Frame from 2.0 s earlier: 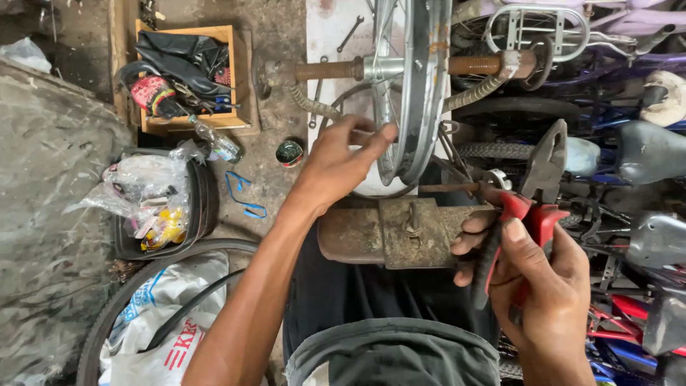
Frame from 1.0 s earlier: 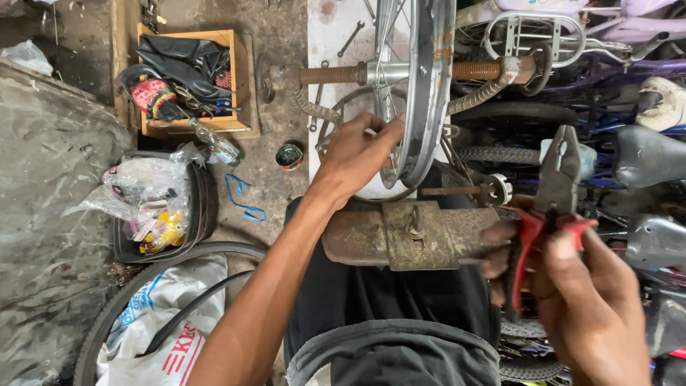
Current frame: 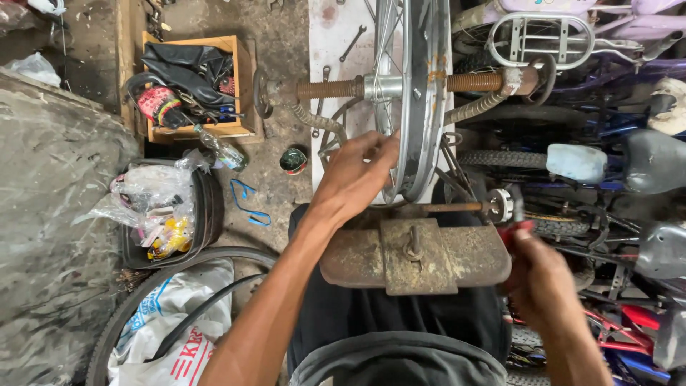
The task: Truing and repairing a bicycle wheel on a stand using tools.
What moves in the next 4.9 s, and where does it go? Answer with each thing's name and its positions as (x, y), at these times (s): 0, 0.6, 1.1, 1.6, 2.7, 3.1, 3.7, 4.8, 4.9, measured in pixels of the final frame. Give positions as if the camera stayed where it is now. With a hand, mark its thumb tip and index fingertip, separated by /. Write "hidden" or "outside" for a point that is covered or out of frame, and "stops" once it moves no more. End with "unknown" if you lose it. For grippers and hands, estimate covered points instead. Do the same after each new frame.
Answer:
red-handled pliers: (517, 223) hidden hidden hidden hidden hidden hidden (409, 187) (409, 187)
round silver spoke wrench: (501, 205) (501, 205) (501, 205) (501, 205) (513, 192) (515, 150) (445, 146) (439, 143) (438, 143)
silver spoked bicycle wheel: (413, 86) (415, 91) (412, 88) (405, 93) (414, 81) (421, 80) (416, 77) (404, 75) (404, 75)
left hand: (400, 137)/(395, 148) (400, 143)/(389, 154) (399, 142)/(386, 159) (392, 147)/(385, 161) (404, 130)/(397, 156) (403, 128)/(395, 134) (405, 136)/(403, 142) (391, 140)/(394, 131) (394, 138)/(395, 131)
right hand: (524, 233)/(498, 236) (439, 202)/(412, 202) (403, 212)/(392, 202) (397, 220)/(393, 216) (527, 192)/(515, 179) (535, 147)/(530, 132) (454, 138)/(443, 124) (449, 146)/(435, 130) (449, 146)/(436, 130)

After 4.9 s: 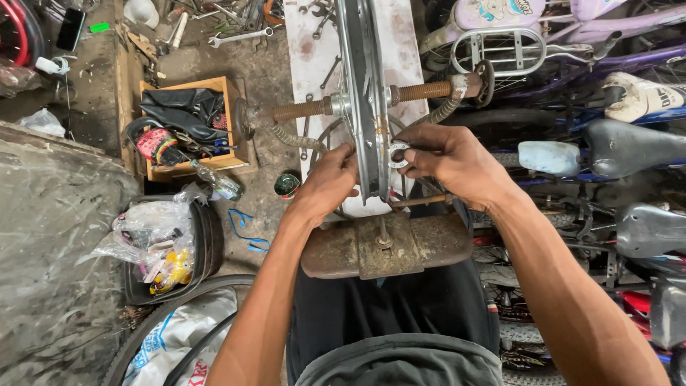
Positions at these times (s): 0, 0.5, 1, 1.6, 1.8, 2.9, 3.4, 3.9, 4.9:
silver spoked bicycle wheel: (363, 99) (364, 100) (365, 102) (370, 102) (371, 102) (382, 103) (377, 104) stops
left hand: (361, 154)/(365, 148) (361, 170)/(357, 160) (370, 188)/(371, 168) (362, 169)/(368, 161) (363, 159)/(367, 157) (370, 170)/(370, 158) (369, 174)/(364, 170) (366, 177)/(357, 176) (363, 171)/(372, 189)
right hand: (408, 156)/(396, 143) (407, 158)/(393, 145) (405, 161)/(393, 143) (397, 161)/(387, 149) (398, 172)/(382, 150) (399, 168)/(392, 152) (393, 175)/(387, 161) (388, 174)/(379, 154) (387, 175)/(378, 156)

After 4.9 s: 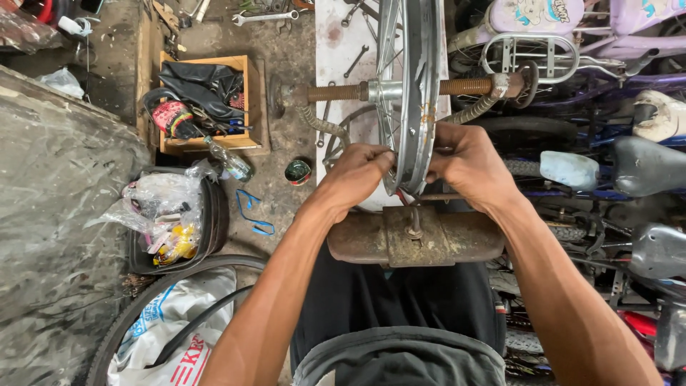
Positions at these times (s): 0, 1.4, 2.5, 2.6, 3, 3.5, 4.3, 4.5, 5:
round silver spoke wrench: hidden hidden hidden hidden hidden (424, 153) (414, 159) (412, 162) hidden
silver spoked bicycle wheel: (408, 90) (409, 88) (412, 89) (412, 89) (408, 88) (398, 87) (390, 86) stops
left hand: (388, 159)/(394, 178) (387, 160)/(398, 154) (406, 158)/(404, 141) (407, 153)/(404, 136) (403, 153)/(404, 136) (394, 171)/(399, 165) (384, 185)/(393, 156) (389, 182)/(393, 149) (389, 173)/(385, 150)
right hand: (414, 164)/(405, 144) (392, 166)/(401, 172) (443, 126)/(433, 147) (447, 126)/(435, 140) (429, 129)/(421, 149) (433, 133)/(421, 147) (415, 150)/(411, 155) (414, 153)/(411, 154) (412, 158)/(404, 157)

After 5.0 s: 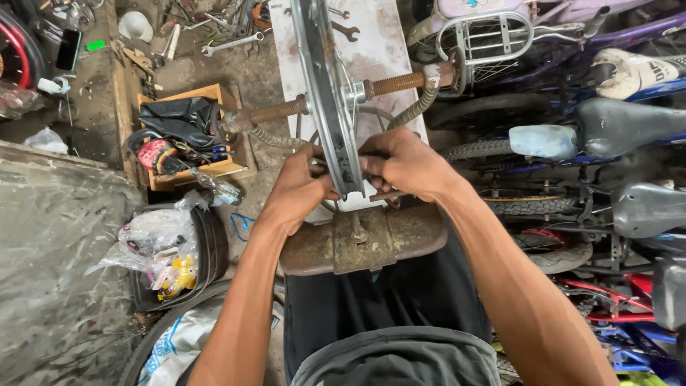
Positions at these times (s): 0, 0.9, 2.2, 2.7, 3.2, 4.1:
silver spoked bicycle wheel: (329, 99) (341, 99) stops
left hand: (342, 181)/(338, 159) (344, 174)/(342, 172) (343, 177)/(345, 183) (345, 175)/(352, 183) (338, 171)/(337, 179) (337, 149)/(350, 181)
right hand: (358, 164)/(353, 164) (351, 173)/(351, 169) (337, 190)/(350, 175) (342, 186)/(351, 175) (347, 175)/(355, 173) (358, 170)/(354, 163)

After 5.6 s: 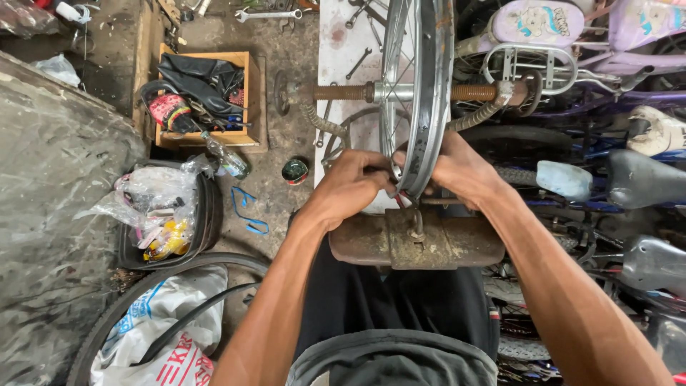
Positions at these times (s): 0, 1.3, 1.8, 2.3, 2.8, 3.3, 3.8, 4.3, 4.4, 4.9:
round silver spoke wrench: hidden hidden hidden hidden hidden hidden (558, 225) (521, 213) (516, 210) (505, 206)
left hand: (386, 179)/(401, 179) (391, 194)/(404, 187) (380, 174)/(385, 176) (376, 166)/(391, 165) (375, 163)/(391, 161) (376, 164)/(391, 162) (382, 168)/(394, 154) (394, 169)/(404, 158) stops
right hand: (396, 159)/(404, 161) (396, 159)/(412, 161) (396, 158)/(405, 159) (424, 172)/(416, 167) (415, 172)/(412, 175) (433, 167)/(418, 154) (554, 218)/(561, 193) (521, 205)/(519, 195) (516, 203)/(516, 193) (505, 204)/(502, 186)

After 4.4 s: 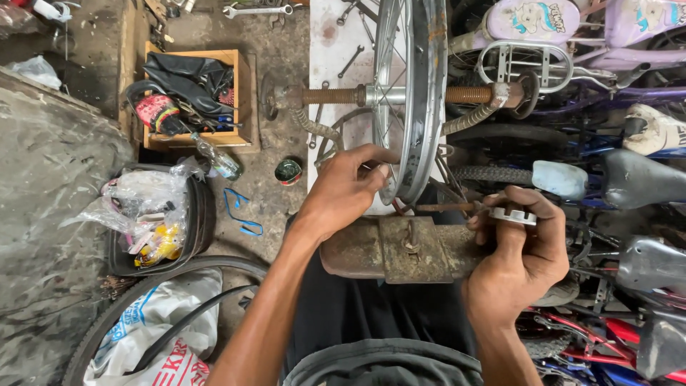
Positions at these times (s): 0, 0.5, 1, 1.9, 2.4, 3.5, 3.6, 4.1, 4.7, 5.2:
round silver spoke wrench: (512, 216) (500, 212) (495, 213) (495, 216) stops
left hand: (387, 174)/(397, 164) (385, 171)/(394, 162) (383, 152)/(391, 143) (399, 169)/(392, 158) (404, 189)/(394, 167) (394, 197)/(387, 185) (390, 207)/(385, 196) (401, 177)/(395, 171) (406, 161)/(399, 153) (406, 196)/(390, 179)
right hand: (512, 208)/(511, 198) (500, 209)/(497, 191) (495, 210)/(489, 192) (495, 211)/(490, 195) stops

